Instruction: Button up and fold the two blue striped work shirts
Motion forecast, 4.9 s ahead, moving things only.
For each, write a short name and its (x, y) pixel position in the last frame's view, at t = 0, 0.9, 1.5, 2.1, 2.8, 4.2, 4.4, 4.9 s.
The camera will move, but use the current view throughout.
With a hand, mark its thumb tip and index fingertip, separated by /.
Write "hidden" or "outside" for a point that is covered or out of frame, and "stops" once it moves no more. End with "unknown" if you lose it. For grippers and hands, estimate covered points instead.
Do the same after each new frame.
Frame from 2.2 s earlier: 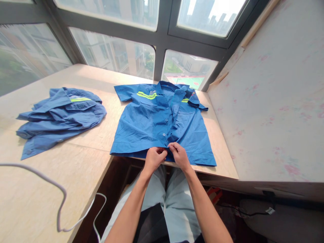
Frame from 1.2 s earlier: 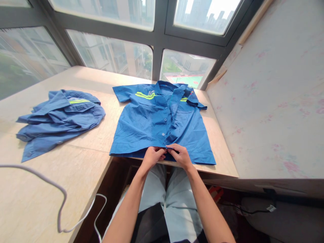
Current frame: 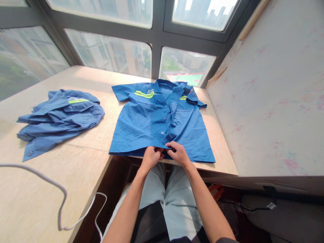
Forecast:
left hand: (165, 148)/(164, 150) (167, 148)/(165, 151) (167, 149)/(165, 152) (166, 149)/(165, 151) (148, 143)/(150, 147) (131, 150)/(129, 148) (141, 148)/(139, 145) (131, 147)/(128, 152)
right hand: (168, 149)/(164, 148) (168, 146)/(166, 150) (169, 146)/(167, 146) (169, 145)/(167, 148) (167, 152)/(166, 142) (174, 138)/(177, 132) (171, 123)/(174, 118) (171, 115)/(174, 112)

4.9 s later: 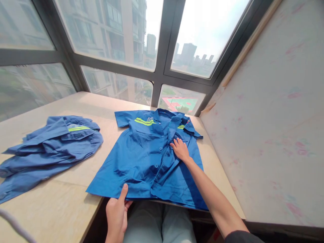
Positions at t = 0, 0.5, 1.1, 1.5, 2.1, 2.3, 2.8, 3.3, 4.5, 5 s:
left hand: (129, 185)/(124, 191) (149, 190)/(145, 191) (144, 191)/(147, 214) (159, 177)/(158, 167) (158, 172)/(160, 168) (160, 172)/(163, 170) (161, 169)/(163, 170) (161, 170)/(164, 169) (163, 167)/(163, 164) (164, 169)/(165, 166)
right hand: (171, 144)/(173, 141) (167, 139)/(168, 136) (166, 146)/(168, 138) (175, 176)/(175, 164) (182, 178)/(180, 168) (180, 173)/(173, 164) (170, 172)/(164, 173) (174, 173)/(169, 170) (168, 170)/(164, 171) (169, 171)/(165, 169)

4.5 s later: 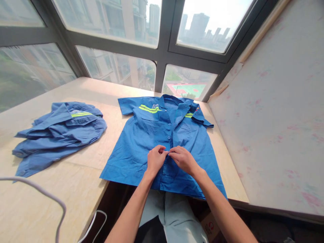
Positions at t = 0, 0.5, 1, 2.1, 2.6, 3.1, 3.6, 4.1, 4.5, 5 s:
left hand: (166, 152)/(166, 149) (168, 154)/(168, 151) (169, 157)/(171, 158) (166, 155)/(168, 156) (166, 155)/(168, 153) (166, 154)/(168, 155) (165, 153)/(168, 152) (167, 158)/(168, 154) (167, 157)/(167, 153) (164, 157)/(166, 151)

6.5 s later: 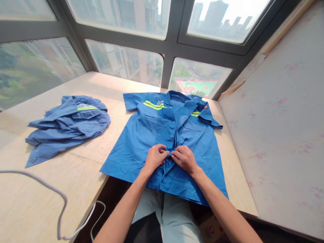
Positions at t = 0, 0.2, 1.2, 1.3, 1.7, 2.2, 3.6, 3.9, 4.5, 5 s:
left hand: (169, 152)/(167, 148) (168, 152)/(166, 149) (171, 155)/(168, 152) (169, 156)/(168, 152) (166, 156)/(168, 151) (165, 156)/(168, 153) (164, 162)/(165, 152) (160, 165)/(161, 153) (145, 165)/(137, 152) (149, 153)/(144, 146)
right hand: (171, 154)/(172, 155) (171, 154)/(171, 155) (172, 153)/(167, 152) (171, 153)/(167, 152) (170, 153)/(166, 152) (171, 153)/(166, 152) (177, 147)/(175, 142) (177, 146)/(178, 137) (187, 148)/(196, 140) (189, 150)/(197, 143)

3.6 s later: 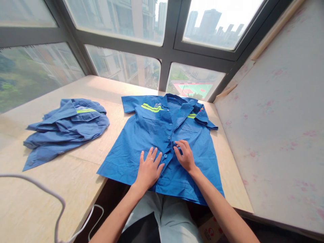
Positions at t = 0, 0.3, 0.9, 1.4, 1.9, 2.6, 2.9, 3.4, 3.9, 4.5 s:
left hand: (162, 163)/(163, 153) (158, 166)/(159, 154) (144, 166)/(136, 153) (148, 154)/(142, 148) (169, 143)/(169, 139) (169, 139)/(171, 137) (169, 139)/(171, 137) (169, 141)/(171, 139) stops
right hand: (175, 148)/(173, 143) (174, 147)/(175, 138) (184, 148)/(193, 141) (186, 151)/(194, 143) (186, 151)/(194, 144) (170, 112)/(173, 110) (168, 111)/(167, 109) (172, 109)/(170, 107) (173, 141)/(170, 138) (173, 142)/(171, 144)

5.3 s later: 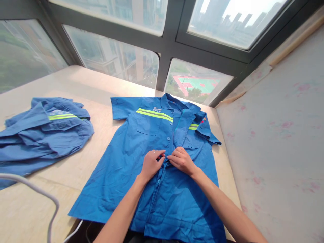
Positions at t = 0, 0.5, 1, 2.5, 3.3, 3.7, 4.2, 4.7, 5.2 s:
right hand: (169, 159)/(167, 160) (170, 158)/(167, 158) (169, 157)/(166, 156) (167, 157)/(165, 157) (166, 156)/(164, 156) (167, 156)/(167, 155) (165, 161)/(163, 167) (166, 158)/(165, 159) (165, 158)/(166, 160)

